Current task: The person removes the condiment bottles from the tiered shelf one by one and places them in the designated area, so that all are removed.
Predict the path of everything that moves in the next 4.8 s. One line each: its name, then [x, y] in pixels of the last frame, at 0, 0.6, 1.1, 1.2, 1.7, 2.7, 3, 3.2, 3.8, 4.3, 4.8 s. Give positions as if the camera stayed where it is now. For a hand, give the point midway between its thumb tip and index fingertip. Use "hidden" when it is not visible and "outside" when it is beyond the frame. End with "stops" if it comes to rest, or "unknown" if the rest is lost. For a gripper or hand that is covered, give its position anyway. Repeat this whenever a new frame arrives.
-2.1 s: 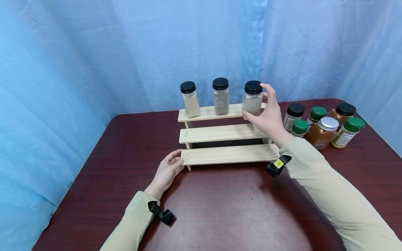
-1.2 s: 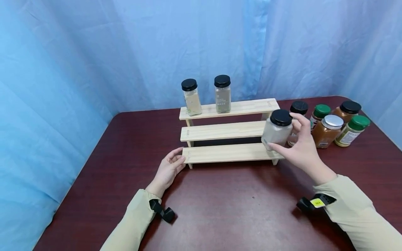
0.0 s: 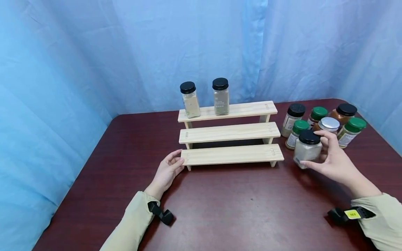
black-lidded jar of light gray spice: [307, 149] [305, 149] [304, 150] [304, 150] [305, 151] [299, 148] stops
right hand: [310, 147] [309, 148] [312, 147] [313, 147] [313, 147] [312, 122] [275, 108] [252, 101] [224, 95] stops

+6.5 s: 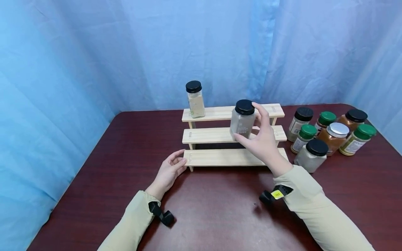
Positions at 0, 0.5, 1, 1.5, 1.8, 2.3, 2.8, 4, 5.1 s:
black-lidded jar of dark gray spice: [242, 121] [268, 136] [303, 144] [354, 142] [370, 144] [351, 154] [344, 158] stops
right hand: [246, 119] [271, 134] [311, 146] [352, 141] [368, 146] [357, 149] [349, 152] [351, 155] [349, 136]

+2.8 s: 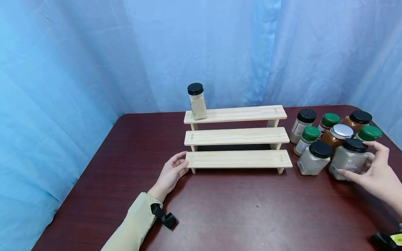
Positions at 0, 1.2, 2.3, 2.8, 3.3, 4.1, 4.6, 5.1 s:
right hand: [353, 154] [356, 157] [354, 138] [281, 132] [235, 123] [204, 100] [199, 101] [198, 100]

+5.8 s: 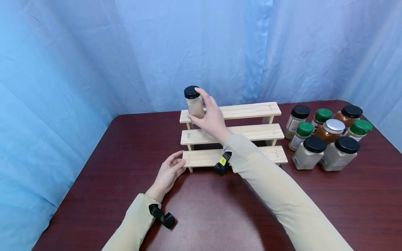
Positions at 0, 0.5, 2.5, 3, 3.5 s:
black-lidded jar of cream powder: [195, 104] [203, 113] hidden hidden [371, 154]
right hand: [195, 103] [205, 112] unknown

